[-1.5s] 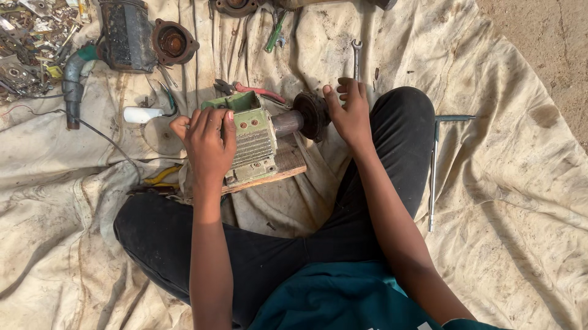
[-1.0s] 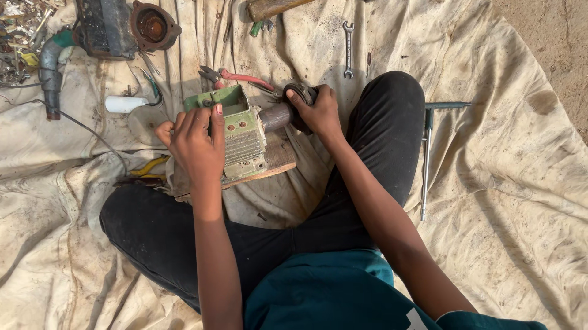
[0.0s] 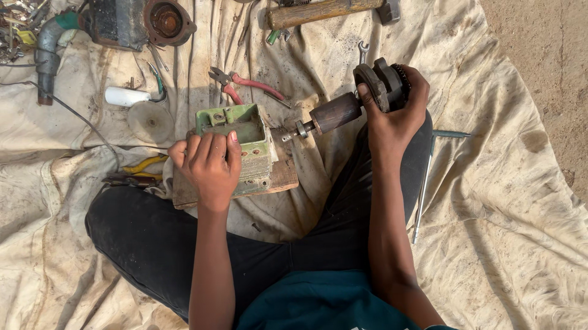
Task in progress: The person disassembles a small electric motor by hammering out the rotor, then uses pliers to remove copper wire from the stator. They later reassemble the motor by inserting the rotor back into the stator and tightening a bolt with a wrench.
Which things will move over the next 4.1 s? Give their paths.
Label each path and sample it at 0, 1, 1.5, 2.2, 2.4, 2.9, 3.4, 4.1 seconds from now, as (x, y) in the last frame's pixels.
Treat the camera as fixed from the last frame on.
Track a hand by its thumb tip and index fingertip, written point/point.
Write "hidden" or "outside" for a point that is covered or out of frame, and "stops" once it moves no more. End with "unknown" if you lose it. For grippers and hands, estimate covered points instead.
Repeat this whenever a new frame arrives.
rusty rotor with impeller: (356, 101) (341, 115) (292, 103) (307, 105) (313, 102) (352, 199) (362, 201) (354, 205)
green motor housing on wooden base: (241, 151) (303, 200) stops
left hand: (229, 132)/(226, 149) (299, 187)/(272, 174) (278, 128)/(275, 123) (301, 134)/(303, 115) (304, 135)/(295, 110) (366, 200)/(353, 186) (379, 196)/(368, 176) (371, 190)/(358, 176)
right hand: (358, 87)/(400, 70) (345, 102)/(384, 79) (306, 99)/(305, 81) (309, 103)/(310, 85) (311, 95)/(321, 67) (409, 206)/(355, 199) (376, 236)/(383, 216) (405, 274)/(390, 256)

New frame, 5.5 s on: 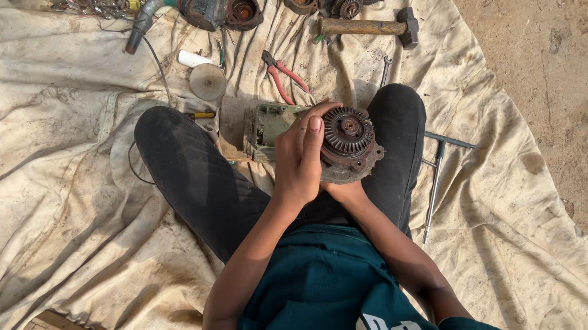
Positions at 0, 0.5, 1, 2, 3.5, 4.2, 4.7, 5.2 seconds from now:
rusty rotor with impeller: (349, 143) (361, 133) (368, 134) (360, 139) (323, 41) stops
green motor housing on wooden base: (266, 130) (266, 130) (266, 130) (266, 130) (266, 130) (266, 130) (298, 127) (286, 130)
left hand: (316, 119)/(335, 104) (339, 58)/(380, 73) (327, 154)/(340, 121) (316, 116)/(338, 116) (219, 93)/(233, 89) (307, 163)/(315, 100) (284, 110)/(251, 99) (278, 104)/(256, 109)
right hand: (311, 165)/(314, 142) (326, 161)/(338, 135) (332, 158)/(346, 131) (330, 167)/(338, 140) (445, 82)/(373, 81) (323, 80)/(318, 88) (301, 94)/(309, 102) (311, 103)/(324, 110)

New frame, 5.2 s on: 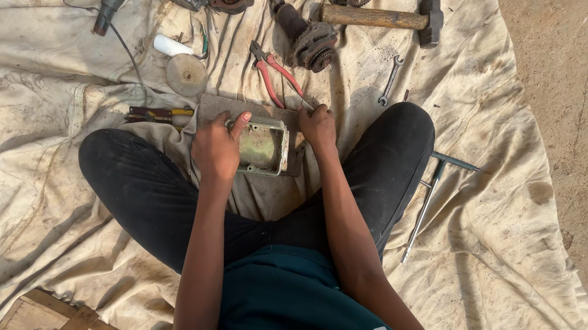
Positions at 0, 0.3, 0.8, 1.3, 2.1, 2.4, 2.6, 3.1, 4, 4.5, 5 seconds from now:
green motor housing on wooden base: (257, 143) (234, 143) (214, 129) (284, 151) (297, 187) (277, 184) (282, 187) (300, 203) (254, 220) (260, 198) (249, 198)
white insulation paper strip: hidden hidden (290, 154) (290, 154) (290, 154) (290, 154) (290, 154) (290, 154) (271, 181) (271, 167) (224, 189)
left hand: (248, 115)/(227, 114) (209, 111)/(198, 110) (135, 83)/(156, 115) (187, 92)/(225, 102) (246, 123)/(286, 124) (219, 125)/(258, 121) (226, 130)/(262, 123) (298, 172)/(297, 164) (260, 177)/(258, 174) (267, 166)/(259, 166) (222, 132)/(255, 135)
right hand: (297, 104)/(314, 111) (282, 112)/(294, 120) (268, 89)/(263, 90) (354, 102)/(351, 106) (383, 168)/(381, 180) (361, 152)/(360, 165) (362, 151)/(362, 162) (355, 168)/(358, 178) (305, 211)/(316, 203) (268, 172)/(270, 153) (244, 166)/(259, 155)

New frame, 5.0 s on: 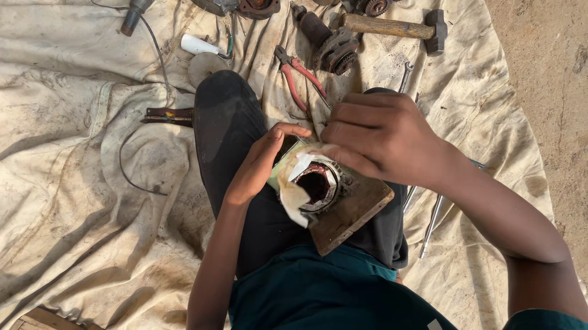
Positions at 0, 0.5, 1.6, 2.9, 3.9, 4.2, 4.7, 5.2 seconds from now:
white insulation paper strip: (296, 180) (363, 116) (400, 63) stops
white insulation paper strip: (324, 201) (324, 201) (324, 201) (329, 187) (250, 188) (136, 157) (153, 162) (153, 162)
left hand: (280, 130)/(306, 133) (300, 167)/(298, 159) (315, 174)/(328, 174) (323, 202)/(336, 196) (296, 211)/(280, 209) (209, 171)/(166, 156) (314, 186)/(328, 178) (286, 106)/(290, 105)
right hand: (324, 154)/(336, 144) (382, 116)/(386, 109) (385, 161)/(366, 164) (387, 159)/(366, 165) (388, 158)/(368, 165) (387, 157)/(367, 164) (386, 158)/(367, 166) (333, 88)/(334, 91)

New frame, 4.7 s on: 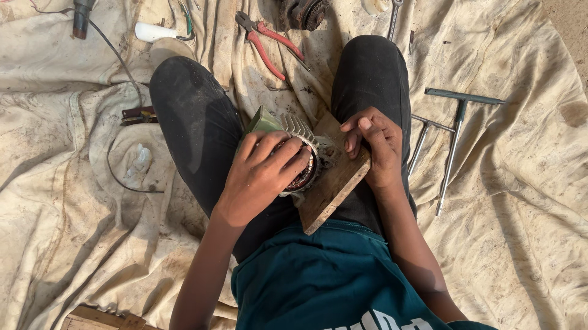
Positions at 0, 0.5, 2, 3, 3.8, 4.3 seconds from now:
red-handled cutting pliers: (265, 39) (265, 39) (329, 81) (335, 157) (326, 171) (323, 162)
left hand: (291, 162)/(303, 150) (239, 80)/(246, 77) (280, 115)/(275, 123) (289, 153)/(288, 145) (262, 129)/(270, 111) (266, 133)/(267, 110)
right hand: (365, 117)/(347, 129) (299, 47)/(304, 49) (359, 135)/(313, 102) (354, 185)/(353, 158) (372, 176)/(376, 173) (337, 167)/(371, 155)

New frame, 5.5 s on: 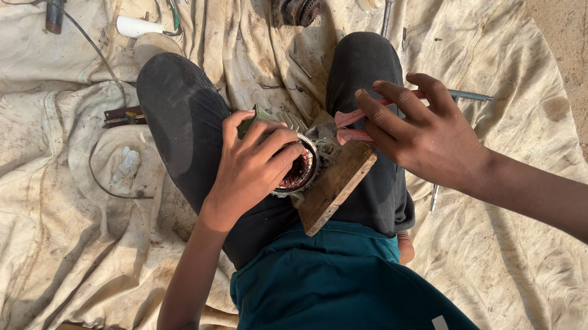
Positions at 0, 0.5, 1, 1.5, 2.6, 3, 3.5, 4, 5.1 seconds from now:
green motor housing on wooden base: (299, 162) (299, 161) (300, 159) (298, 160) (294, 156) (294, 155) (303, 151) stops
red-handled cutting pliers: (351, 126) (346, 125) (348, 130) (345, 130) (344, 148) (345, 147) (416, 113) (398, 142) (330, 133)
left hand: (295, 159)/(298, 153) (297, 152)/(301, 146) (293, 155)/(294, 154) (295, 155)/(295, 154) (295, 149)/(293, 151) (296, 149)/(296, 148) (302, 150)/(303, 138) (295, 151)/(294, 147) (293, 151)/(291, 147)
right hand: (373, 135)/(367, 119) (368, 135)/(350, 111) (371, 134)/(363, 114) (358, 144)/(356, 123) (363, 158)/(376, 142) (353, 164)/(370, 140) (413, 130)/(407, 137) (378, 142)/(389, 142) (343, 132)/(345, 117)

